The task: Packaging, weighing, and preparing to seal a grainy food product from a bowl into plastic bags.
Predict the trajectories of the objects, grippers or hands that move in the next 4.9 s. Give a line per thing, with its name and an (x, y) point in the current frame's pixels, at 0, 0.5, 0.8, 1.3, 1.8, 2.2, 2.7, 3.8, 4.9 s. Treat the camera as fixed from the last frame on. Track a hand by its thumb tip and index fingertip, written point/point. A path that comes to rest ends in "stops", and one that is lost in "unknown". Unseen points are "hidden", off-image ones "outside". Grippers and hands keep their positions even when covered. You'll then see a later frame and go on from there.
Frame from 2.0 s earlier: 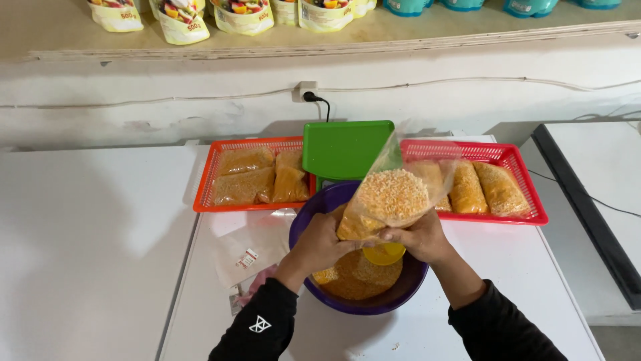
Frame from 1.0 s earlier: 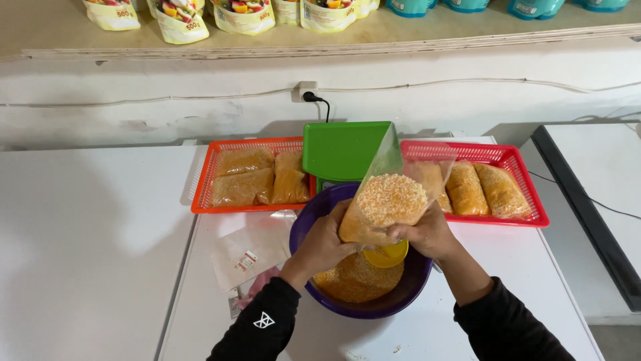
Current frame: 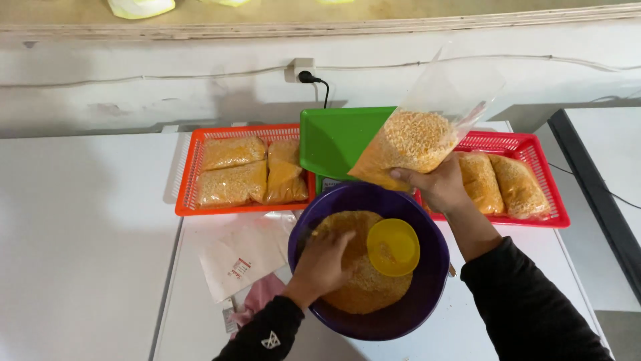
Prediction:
clear plastic bag of yellow crumbs: (413, 142) (380, 128) (367, 126) (355, 136) (357, 136) (357, 137) (363, 135) (331, 233) (320, 222)
small yellow scoop bowl: (393, 247) (393, 247) (351, 277) (377, 258) (377, 262) (377, 262) (374, 256) (374, 256) (332, 304)
large purple basin of crumbs: (369, 261) (343, 308) (342, 311) (362, 274) (354, 282) stops
left hand: (357, 265)/(354, 229) (354, 355)/(357, 331) (361, 320)/(358, 291) (374, 297)/(374, 272) (372, 301)/(371, 280) (371, 300)/(370, 279) (366, 275)/(363, 258) (340, 276)/(320, 234) (336, 257)/(310, 227)
right hand: (392, 180)/(408, 147) (366, 151)/(382, 127) (353, 147)/(369, 125) (344, 158)/(362, 125) (349, 151)/(368, 113) (345, 154)/(366, 113) (357, 150)/(375, 120) (401, 230)/(383, 209) (347, 293)/(358, 299)

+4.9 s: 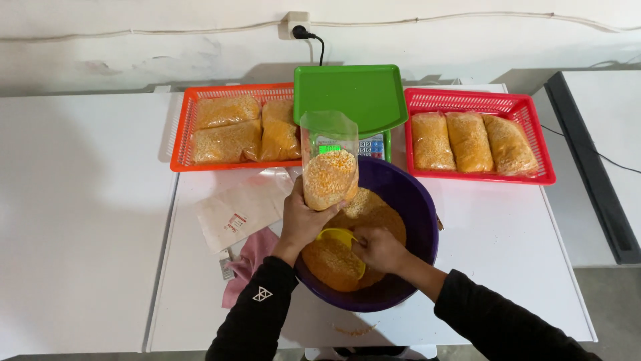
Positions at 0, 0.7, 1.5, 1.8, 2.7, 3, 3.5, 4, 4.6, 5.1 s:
clear plastic bag of yellow crumbs: (330, 173) (326, 163) (345, 176) (351, 175) (355, 178) (357, 177) (360, 176) (362, 177) (361, 178) (344, 181)
small yellow scoop bowl: (339, 253) (386, 188) (410, 120) (411, 125) (404, 134) (405, 135) (408, 133) (413, 129) (410, 127) (450, 148)
left hand: (345, 206)/(319, 179) (336, 193)/(307, 165) (346, 206)/(331, 175) (348, 208)/(331, 175) (354, 210)/(340, 178) (357, 210)/(343, 178) (358, 210)/(345, 179) (357, 211)/(345, 180) (359, 212)/(345, 180) (342, 220)/(336, 186)
right hand: (352, 245)/(363, 250) (413, 182)/(417, 192) (447, 100)/(446, 117) (444, 108)/(459, 132) (432, 114)/(458, 139) (426, 116)/(456, 139) (427, 114)/(460, 138) (432, 111)/(465, 135) (439, 103)/(466, 131) (487, 128)/(465, 124)

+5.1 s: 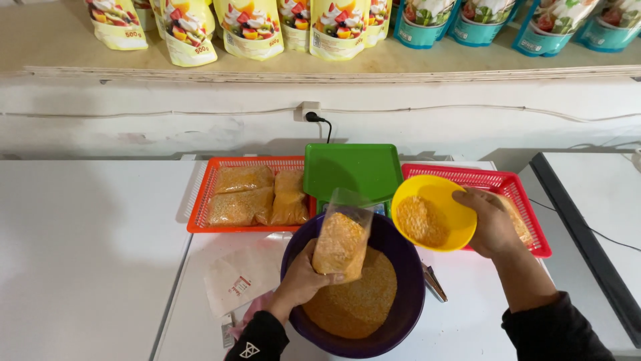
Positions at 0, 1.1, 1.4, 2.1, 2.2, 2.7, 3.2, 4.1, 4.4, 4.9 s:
clear plastic bag of yellow crumbs: (342, 242) (357, 207) (349, 210) (350, 203) (340, 188) (339, 150) (351, 157) stops
small yellow scoop bowl: (434, 213) (356, 300) (359, 297) (359, 297) (359, 297) (358, 319) (367, 344) (366, 347) (366, 349) (362, 297)
large purple basin of crumbs: (353, 284) (353, 284) (353, 284) (353, 284) (353, 284) (360, 281) (374, 302) (369, 290) stops
left hand: (340, 279)/(335, 246) (369, 242)/(356, 205) (359, 246)/(347, 205) (361, 249)/(349, 216) (351, 230)/(338, 199) (345, 176)/(334, 151) (353, 183)/(344, 160) (358, 184)/(342, 155) (357, 185)/(340, 155) (362, 188)/(337, 159)
right hand: (462, 195)/(446, 192) (345, 264)/(344, 253) (370, 256)/(363, 230) (369, 247)/(369, 235) (362, 258)/(368, 231) (378, 309)/(372, 296) (384, 337)/(378, 320) (381, 340)/(376, 328) (381, 340)/(376, 329) (384, 305)/(386, 299)

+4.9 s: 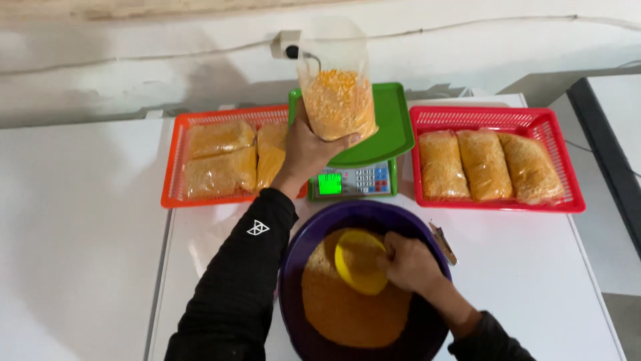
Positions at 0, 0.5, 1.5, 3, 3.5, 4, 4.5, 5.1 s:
clear plastic bag of yellow crumbs: (338, 98) (319, 184) (325, 224) (344, 191) (349, 192) (355, 190) (357, 193) (344, 180)
small yellow scoop bowl: (363, 261) (340, 272) (421, 227) (397, 187) (401, 184) (404, 180) (408, 177) (464, 180)
left hand: (360, 140)/(325, 99) (336, 228)/(310, 190) (330, 260)/(305, 213) (348, 222)/(330, 183) (354, 225)/(335, 185) (357, 225)/(338, 185) (359, 226)/(341, 186) (351, 222)/(336, 171)
right hand: (389, 263)/(391, 257) (359, 271)/(372, 270) (463, 219)/(449, 218) (419, 186)/(455, 207) (416, 188)/(458, 211) (415, 189)/(459, 211) (417, 188)/(459, 210) (514, 183)/(486, 160)

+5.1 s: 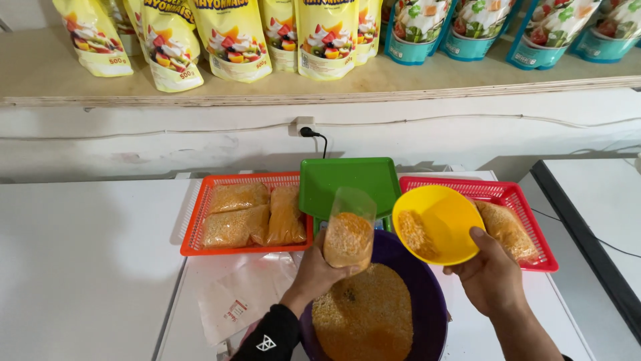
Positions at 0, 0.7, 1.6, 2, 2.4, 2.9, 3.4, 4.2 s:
clear plastic bag of yellow crumbs: (349, 236) (346, 162) (342, 169) (343, 171) (346, 171) (321, 233) (355, 283) (341, 276)
small yellow scoop bowl: (438, 225) (367, 360) outside (373, 360) (371, 347) (409, 272) (399, 257) (436, 249)
left hand: (354, 272)/(342, 229) (354, 187)/(333, 157) (353, 196)/(335, 167) (355, 196)/(337, 168) (355, 195)/(336, 167) (339, 266)/(306, 229) (360, 314)/(337, 270) (350, 312)/(323, 264)
right hand: (478, 233)/(457, 219) outside outside/(400, 355) outside/(398, 353) (391, 345)/(394, 339) (440, 276)/(437, 265) (411, 278)/(441, 247) (484, 257)/(476, 243)

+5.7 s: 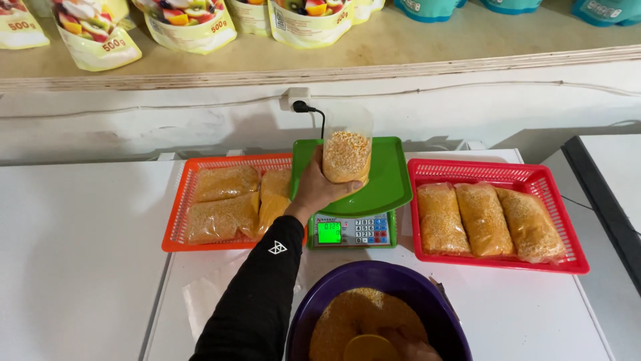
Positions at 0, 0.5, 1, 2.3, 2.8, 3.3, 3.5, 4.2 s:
clear plastic bag of yellow crumbs: (347, 153) (345, 151) (344, 150) (320, 287) (371, 296) (364, 292) (362, 282) (362, 279)
small yellow scoop bowl: hidden hidden (369, 348) outside (380, 351) stops
left hand: (361, 186)/(335, 144) (361, 187)/(333, 146) (358, 183)/(336, 145) (344, 327)/(310, 285) (380, 326)/(354, 271) (351, 298)/(356, 271) (351, 277)/(359, 261) (328, 266)/(325, 264)

